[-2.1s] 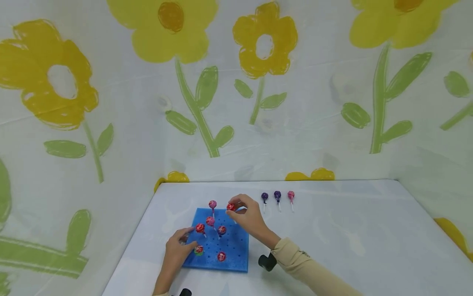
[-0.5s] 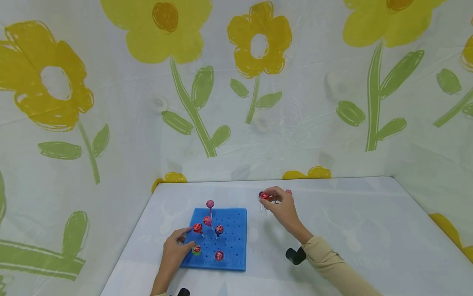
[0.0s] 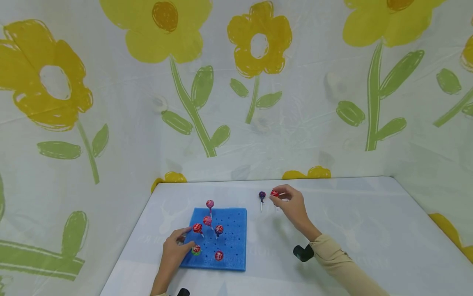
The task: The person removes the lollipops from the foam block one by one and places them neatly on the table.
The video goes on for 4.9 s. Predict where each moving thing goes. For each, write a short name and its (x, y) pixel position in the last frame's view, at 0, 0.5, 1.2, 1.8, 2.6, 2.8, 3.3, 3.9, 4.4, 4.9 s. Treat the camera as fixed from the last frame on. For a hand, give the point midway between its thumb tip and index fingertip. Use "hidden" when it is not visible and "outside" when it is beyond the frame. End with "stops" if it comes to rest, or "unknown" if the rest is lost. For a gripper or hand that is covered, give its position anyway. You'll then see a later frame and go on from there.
red lollipop: (275, 193) (285, 191) (295, 191) (301, 190) stops
right hand: (270, 194) (280, 191) (292, 189) (297, 189) (298, 193) (298, 194) (300, 193) (291, 192) (278, 200) (265, 206)

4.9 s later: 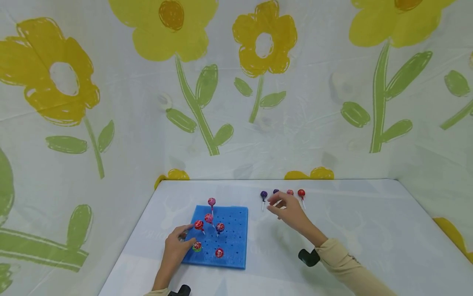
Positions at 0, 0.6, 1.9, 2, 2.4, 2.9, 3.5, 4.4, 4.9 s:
purple lollipop with white stick: (220, 228) (220, 228) (220, 228) (221, 227) (216, 229) (214, 229) (221, 217) (242, 210) (253, 207)
right hand: (267, 206) (252, 213) (221, 226) (219, 228) (212, 231) (209, 230) (216, 219) (238, 211) (249, 207)

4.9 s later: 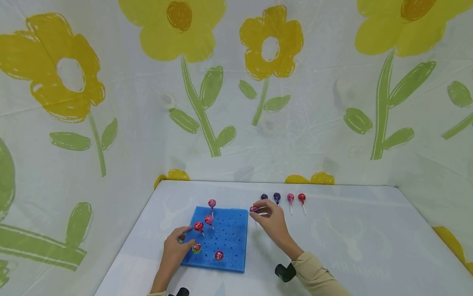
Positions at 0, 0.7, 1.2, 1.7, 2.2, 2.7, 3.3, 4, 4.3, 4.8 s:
purple lollipop with white stick: (253, 210) (265, 207) (274, 204) (283, 202) (294, 201) (302, 197) (310, 194) (314, 195) stops
right hand: (250, 210) (262, 207) (271, 205) (282, 202) (293, 200) (302, 196) (308, 192) (310, 196) (311, 198) (312, 199)

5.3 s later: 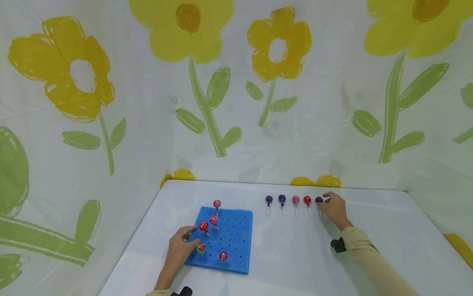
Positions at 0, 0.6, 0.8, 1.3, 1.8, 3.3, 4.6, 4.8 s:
purple lollipop with green stick: (223, 256) (223, 256) (223, 256) (223, 256) (223, 256) (223, 256) (224, 240) (229, 234)
right hand: (321, 202) (313, 203) (307, 203) (293, 207) (273, 219) (222, 258) (218, 240) (223, 234)

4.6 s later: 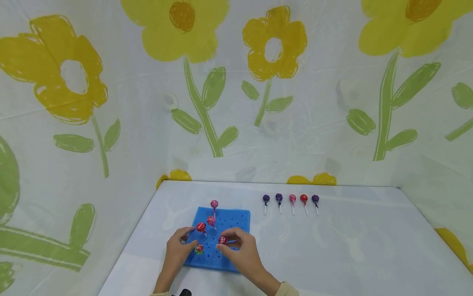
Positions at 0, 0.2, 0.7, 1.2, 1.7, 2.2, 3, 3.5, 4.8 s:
purple lollipop with green stick: (222, 241) (227, 235) (241, 226) (254, 217) (261, 216) (264, 216) (265, 220) (265, 220) hidden
right hand: (216, 241) (221, 235) (236, 226) (249, 218) (256, 215) (260, 216) (261, 221) (262, 217) (231, 215)

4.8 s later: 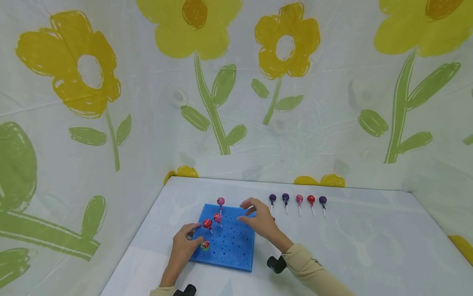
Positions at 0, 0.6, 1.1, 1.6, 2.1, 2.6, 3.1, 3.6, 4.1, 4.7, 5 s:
pink lollipop: (217, 218) (217, 218) (219, 218) (223, 209) (233, 208) (244, 208) (255, 209) (266, 210) (273, 212) (282, 214) (286, 216)
right hand: (238, 213) (217, 218) (215, 220) (219, 210) (229, 209) (240, 210) (252, 210) (263, 211) (270, 213) (279, 215) (283, 217)

